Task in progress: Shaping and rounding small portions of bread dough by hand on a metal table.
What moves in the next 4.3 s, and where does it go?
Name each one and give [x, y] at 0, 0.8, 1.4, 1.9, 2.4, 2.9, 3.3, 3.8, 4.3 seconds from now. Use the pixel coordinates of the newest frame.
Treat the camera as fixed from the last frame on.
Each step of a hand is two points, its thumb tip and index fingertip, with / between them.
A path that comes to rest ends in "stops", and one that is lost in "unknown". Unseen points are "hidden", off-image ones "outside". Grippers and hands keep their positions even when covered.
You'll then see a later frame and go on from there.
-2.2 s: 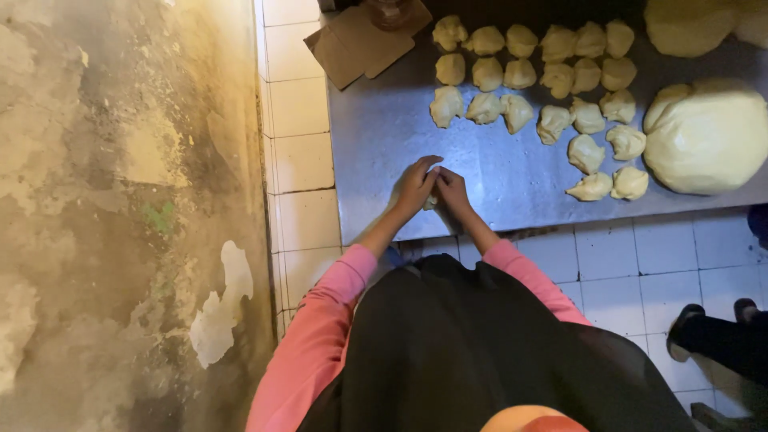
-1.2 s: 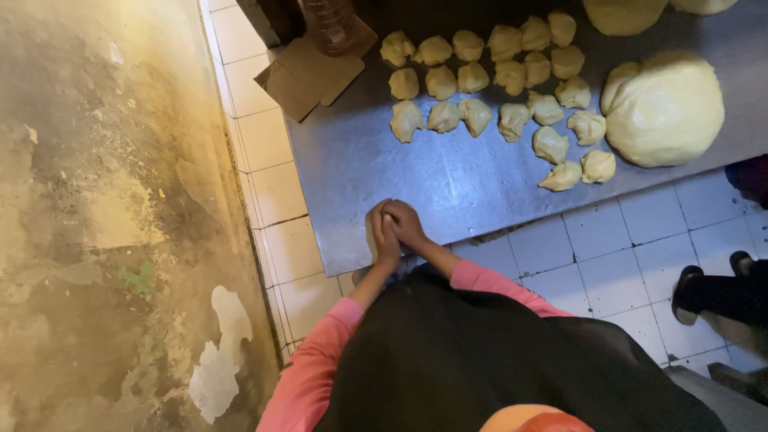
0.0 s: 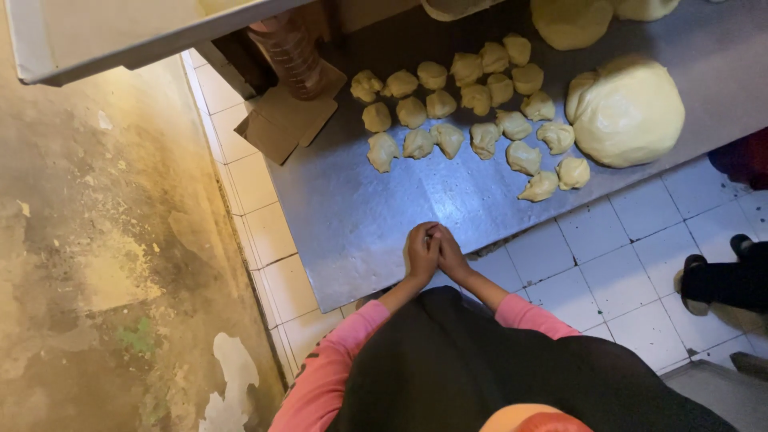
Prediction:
small dough piece: [430, 244] [410, 254] hidden hidden [399, 254] [401, 250] [403, 247] stops
left hand: [435, 232]/[433, 223] [414, 249]/[409, 234] [378, 219]/[376, 206] [433, 212]/[429, 204] [397, 247]/[395, 233] [418, 197]/[419, 189] [397, 241]/[396, 229] [400, 203]/[405, 199] [402, 237]/[400, 226]
right hand: [424, 244]/[424, 234] [403, 257]/[402, 249] [374, 223]/[372, 211] [427, 212]/[422, 211] [391, 251]/[394, 242] [413, 201]/[414, 198] [394, 245]/[397, 237] [398, 207]/[401, 204] [401, 237]/[402, 232]

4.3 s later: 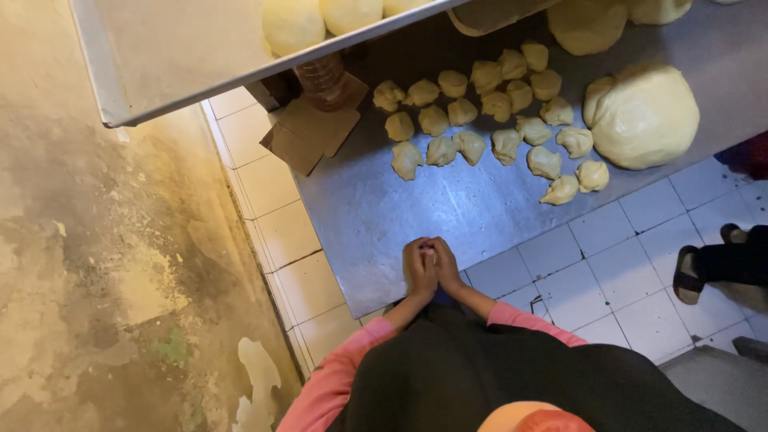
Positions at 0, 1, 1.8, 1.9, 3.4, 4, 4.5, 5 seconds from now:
small dough piece: [428, 254] hidden [436, 229] [434, 224] hidden hidden hidden hidden
small dough piece: [560, 190] [560, 190] [560, 190] [560, 190] [561, 190] [587, 179] [447, 241] hidden
left hand: [425, 248]/[422, 237] [436, 207]/[434, 201] [444, 224]/[441, 219] [433, 215]/[432, 209] unknown
right hand: [424, 247]/[425, 243] [432, 209]/[432, 207] [435, 228]/[436, 222] [427, 217]/[430, 213] [546, 188]/[555, 176] [587, 188]/[589, 170] [452, 257]/[442, 239] [428, 234]/[423, 232]

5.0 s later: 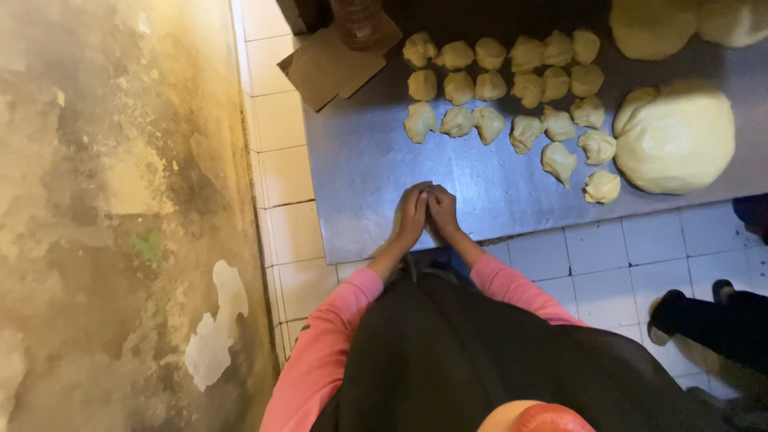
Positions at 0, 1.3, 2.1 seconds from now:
left hand: [423, 193]/[427, 185] [455, 187]/[456, 172] [462, 177]/[466, 172]
right hand: [429, 190]/[424, 189] [443, 187]/[448, 182] [456, 178]/[458, 176]

